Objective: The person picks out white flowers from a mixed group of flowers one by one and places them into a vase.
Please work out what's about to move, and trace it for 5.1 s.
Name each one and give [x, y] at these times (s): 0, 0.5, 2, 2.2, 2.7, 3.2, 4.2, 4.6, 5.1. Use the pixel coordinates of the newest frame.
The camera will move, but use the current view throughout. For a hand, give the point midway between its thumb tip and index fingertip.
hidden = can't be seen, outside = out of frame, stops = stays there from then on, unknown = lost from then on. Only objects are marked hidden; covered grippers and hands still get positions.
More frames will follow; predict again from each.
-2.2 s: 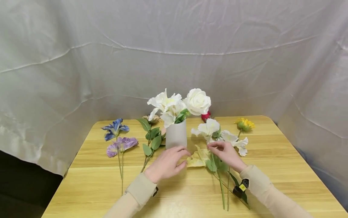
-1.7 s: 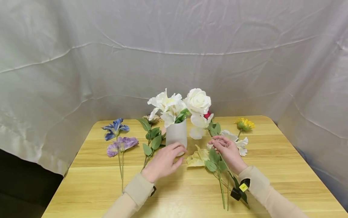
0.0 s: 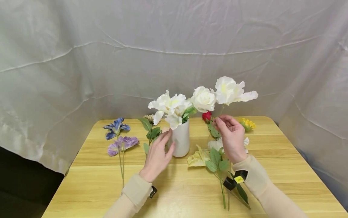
white iris flower: [229, 93] [233, 84] [217, 91] [213, 94] [200, 104] [197, 109] [195, 110] [192, 111] [191, 112]
left hand: [174, 136] [175, 136] [179, 128] [179, 128] [179, 129] [178, 129] [178, 130] [177, 130] [175, 136]
right hand: [218, 119] [216, 109] [200, 109] [198, 112] [191, 119] [189, 119] [191, 116] [190, 118] [191, 124]

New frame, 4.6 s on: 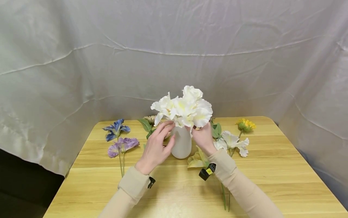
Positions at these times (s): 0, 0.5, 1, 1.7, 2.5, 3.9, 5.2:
white iris flower: [234, 142] [234, 142] [234, 142] [234, 142] [234, 142] [236, 142] [245, 122]
left hand: [176, 130] [174, 136] [175, 144] [190, 152] [207, 159] [201, 152] [182, 128]
right hand: [189, 118] [191, 124] [199, 135] [224, 142] [240, 159] [234, 158] [236, 142]

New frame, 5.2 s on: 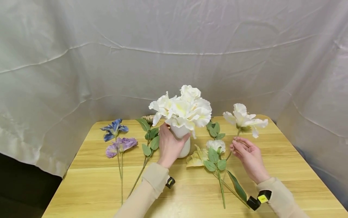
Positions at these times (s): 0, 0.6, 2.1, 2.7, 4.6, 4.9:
white iris flower: [189, 111] [189, 111] [167, 118] [159, 110] stops
white iris flower: [243, 121] [240, 119] [258, 100] [272, 92] [204, 113] [197, 113]
left hand: [180, 127] [178, 130] [187, 135] [175, 123] stops
right hand: [235, 141] [230, 139] [228, 117] [230, 106] [187, 121] [189, 121]

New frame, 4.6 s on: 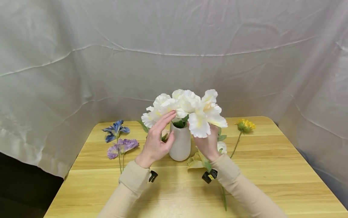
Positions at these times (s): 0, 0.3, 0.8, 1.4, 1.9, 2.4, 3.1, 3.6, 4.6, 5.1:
white iris flower: [206, 114] [198, 114] [199, 114] [193, 118] [191, 120] stops
white rose with leaves: [221, 150] [221, 150] [221, 150] [221, 150] [221, 150] [221, 150] [221, 150] [221, 150] [215, 155] [214, 152]
left hand: [176, 123] [176, 123] [176, 124] [175, 126] [169, 137] [172, 149] [190, 162] [202, 169] stops
right hand: [188, 122] [190, 123] [193, 121] [189, 128] [192, 133] [208, 141] [232, 155] [228, 172] [217, 176] [220, 171]

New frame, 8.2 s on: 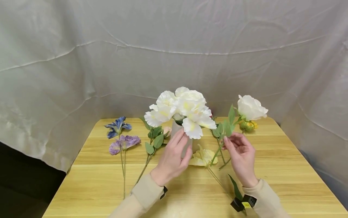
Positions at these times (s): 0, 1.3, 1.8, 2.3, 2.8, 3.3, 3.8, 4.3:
white rose with leaves: [246, 113] [249, 97] [241, 102] [221, 103] [210, 105] [209, 102] [195, 114] hidden
left hand: [193, 140] [176, 125] [171, 121] stops
right hand: [227, 138] [213, 116] [205, 111] [198, 113] [197, 111] [193, 116] [187, 121] unknown

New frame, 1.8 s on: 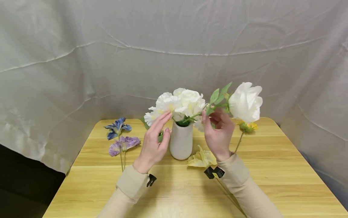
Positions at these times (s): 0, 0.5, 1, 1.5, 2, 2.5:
white rose with leaves: [241, 103] [222, 104] [210, 106] [209, 103] [195, 115] hidden
right hand: [205, 111] [198, 114] [197, 112] [193, 117] [187, 122] unknown

